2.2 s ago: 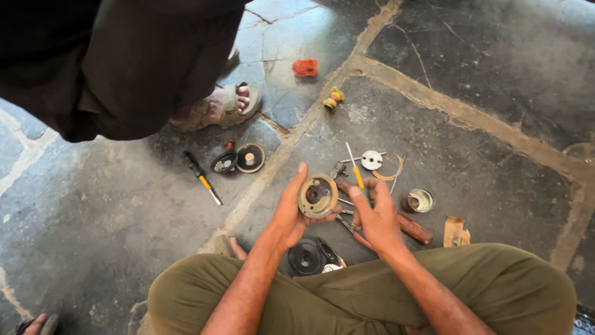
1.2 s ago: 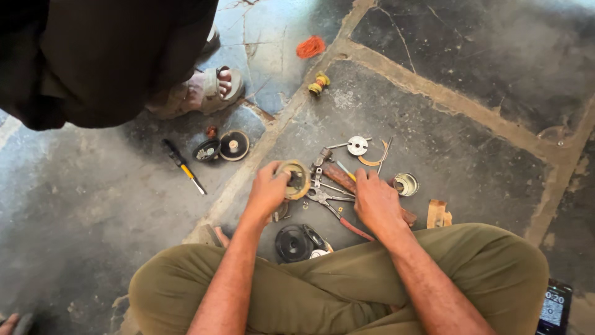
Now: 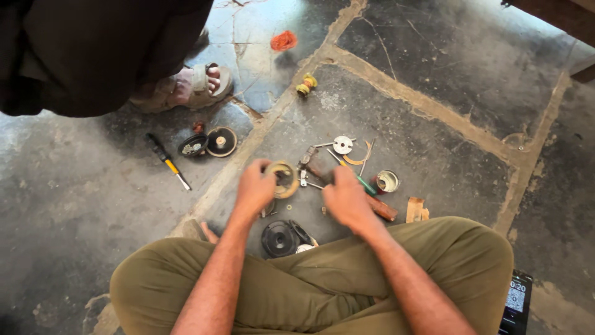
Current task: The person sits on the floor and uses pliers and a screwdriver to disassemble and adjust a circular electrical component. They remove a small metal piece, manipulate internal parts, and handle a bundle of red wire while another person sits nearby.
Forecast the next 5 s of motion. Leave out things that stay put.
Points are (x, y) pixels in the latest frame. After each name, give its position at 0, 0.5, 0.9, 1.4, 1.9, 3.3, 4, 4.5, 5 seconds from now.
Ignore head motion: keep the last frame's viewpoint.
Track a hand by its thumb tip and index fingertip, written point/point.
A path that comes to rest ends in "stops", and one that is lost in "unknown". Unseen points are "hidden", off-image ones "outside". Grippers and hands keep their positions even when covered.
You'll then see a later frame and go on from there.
round metal housing: (282, 180) (306, 200) (306, 197) (311, 195) (316, 196) (316, 196) (316, 196) (317, 183) (317, 185)
red-handled pliers: (330, 186) (364, 158) (365, 155) (380, 150) (359, 176) (407, 170) (334, 180) (354, 172) (351, 172)
thin metal rod: (365, 160) hidden hidden hidden hidden (316, 169) (299, 166) (295, 164) (310, 169)
left hand: (271, 172)/(270, 162) (305, 192)/(304, 180) (300, 192)/(298, 179) (305, 193)/(298, 178) (320, 192)/(317, 167) (315, 186)/(314, 179) (302, 179)/(302, 174) (302, 174)/(304, 171) (314, 179)/(312, 171)
right hand: (331, 185)/(337, 175) (370, 169)/(353, 158) (367, 166)/(353, 154) (380, 151)/(379, 144) (330, 174)/(338, 161) (395, 158)/(393, 151) (314, 193)/(327, 179) (325, 180)/(341, 171) (326, 182)/(341, 177)

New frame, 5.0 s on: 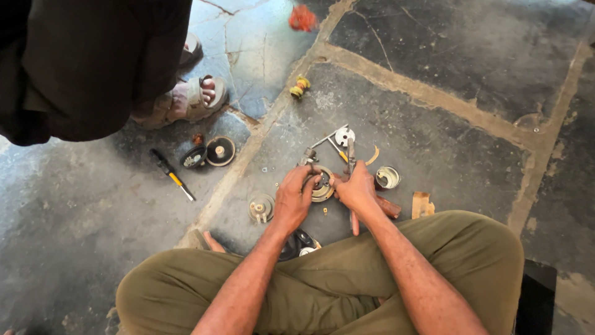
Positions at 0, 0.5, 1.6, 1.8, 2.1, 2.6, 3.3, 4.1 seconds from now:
red-handled pliers: (351, 169) (347, 174) (376, 166) (394, 158) (384, 162) (376, 157) (336, 168) (368, 151)
thin metal rod: (311, 169) (311, 165) (316, 160) (317, 160) (315, 161) (315, 163) (319, 161) (324, 160)
right hand: (332, 179)/(348, 173) (328, 185)/(339, 177) (379, 166)/(375, 162) (394, 174)/(383, 155) (379, 170)/(372, 160) (369, 171)/(366, 161) (358, 200)/(344, 157) (367, 181)/(381, 143)

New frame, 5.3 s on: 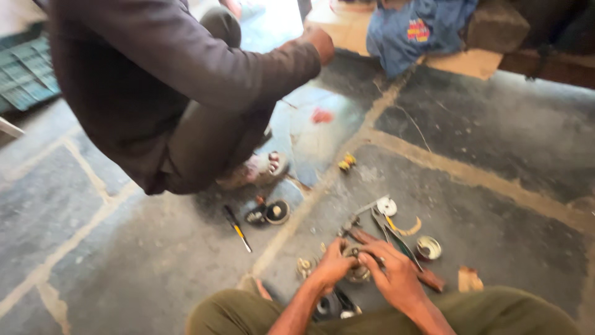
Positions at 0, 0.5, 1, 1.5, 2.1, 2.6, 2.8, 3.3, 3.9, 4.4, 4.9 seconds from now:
round metal housing: (356, 263) (341, 266) (339, 262) (331, 255) (366, 256) (371, 261) stops
thin metal rod: hidden hidden (347, 275) (335, 272) (358, 261) (377, 252) (372, 251) (372, 248) hidden hidden (366, 242)
left hand: (361, 261)/(354, 249) (333, 231)/(347, 241) (301, 234)/(336, 244) (293, 232)/(328, 239) (355, 261)/(362, 239) (356, 250)/(358, 241) (355, 248)/(361, 239) (363, 251)/(371, 239) (369, 253)/(374, 244) (366, 255)/(374, 242) (369, 250)/(368, 244)
right hand: (364, 259)/(363, 248) (364, 252)/(358, 247) (359, 285)/(355, 272) (343, 282)/(339, 265) (372, 269)/(373, 265) (384, 253)/(389, 245) (382, 249)/(386, 244) (380, 244)/(384, 242) (375, 247)/(383, 248) (373, 250)/(378, 243) (392, 246)/(400, 226)

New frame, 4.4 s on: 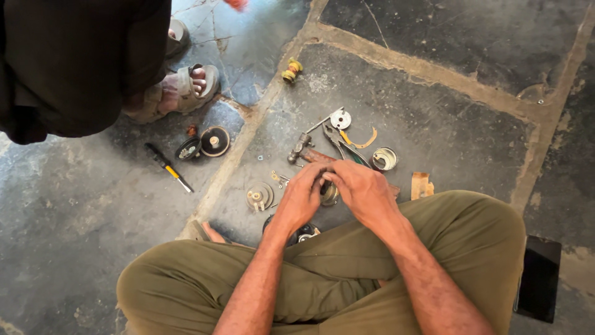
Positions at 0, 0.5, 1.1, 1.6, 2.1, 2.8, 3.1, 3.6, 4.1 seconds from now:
red-handled pliers: (340, 145) (340, 145) (340, 145) (327, 153) (326, 148) (326, 157) (318, 153) (206, 214) (285, 202)
thin metal rod: hidden (318, 164) (315, 168) (320, 169) (324, 168) (334, 165) (332, 166) (336, 164) (332, 167)
left hand: (320, 181)/(328, 164) (323, 174)/(321, 167) (322, 174)/(321, 168) (325, 176)/(324, 168) stops
right hand: (327, 176)/(332, 167) (348, 166)/(357, 141) (345, 176)/(350, 140) (354, 169)/(355, 150) (355, 143)/(361, 146) (410, 166)/(404, 162) (372, 166)/(372, 159) (352, 201)/(339, 155) (360, 206)/(363, 162)

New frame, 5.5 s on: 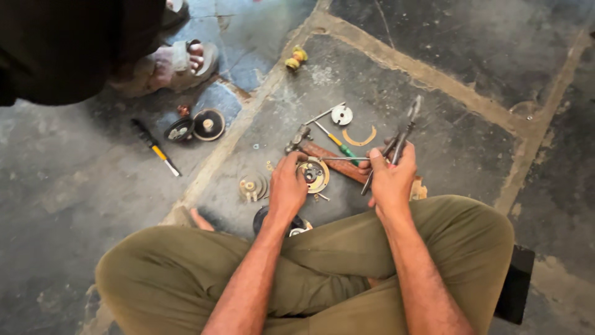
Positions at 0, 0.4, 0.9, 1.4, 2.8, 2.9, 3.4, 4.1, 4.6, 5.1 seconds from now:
red-handled pliers: (400, 140) (355, 137) (341, 140) (390, 128) (377, 141) (414, 166) (384, 162) (363, 124) (380, 126) (389, 125)
thin metal rod: (346, 158) (331, 167) (323, 163) (315, 159) (327, 162) (327, 164) (329, 164) hidden hidden (333, 154)
left hand: (300, 168)/(304, 155) (310, 169)/(315, 157) (317, 174)/(325, 160) (318, 168)/(319, 159) (320, 171)/(321, 160) (322, 171)/(323, 161) (318, 172)/(323, 162) (305, 171)/(317, 156) (315, 173)/(318, 156) (334, 187)/(323, 166)
right hand: (374, 150)/(386, 140) (346, 157)/(356, 143) (338, 160)/(349, 142) (369, 146)/(385, 130) (377, 184)/(389, 152) (387, 184)/(415, 163) (371, 184)/(407, 150) (346, 153)/(356, 140) (359, 156)/(364, 144) (364, 154)/(371, 141)

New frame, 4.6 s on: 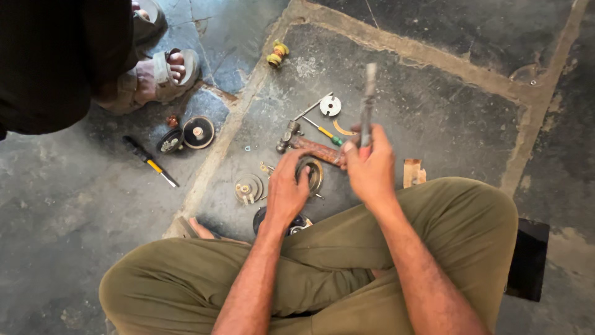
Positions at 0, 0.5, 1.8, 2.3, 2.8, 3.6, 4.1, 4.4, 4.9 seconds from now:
round metal housing: (311, 174) (311, 174) (311, 174) (311, 174) (311, 174) (311, 174) (311, 174) (313, 183) (292, 175)
red-handled pliers: (367, 110) (376, 107) (381, 114) (379, 118) (329, 159) (361, 124) (329, 138) (351, 127) (381, 134)
thin metal rod: hidden (323, 144) (293, 148) (297, 153) (298, 151) (299, 148) (316, 160) (328, 168) (322, 161)
left hand: (305, 168)/(305, 150) (328, 179)/(314, 158) (300, 157)/(295, 146) (303, 159)/(304, 149) (301, 158)/(301, 148) (299, 155)/(299, 145) (314, 173)/(319, 161) (311, 182)/(311, 154) (284, 166)/(287, 148)
right hand: (349, 145)/(353, 131) (352, 142)/(359, 127) (356, 143)/(364, 130) (354, 145)/(361, 132) (337, 182)/(342, 143) (350, 157)/(370, 128) (323, 170)/(331, 146) (341, 159)/(349, 143) (360, 148)/(365, 135)

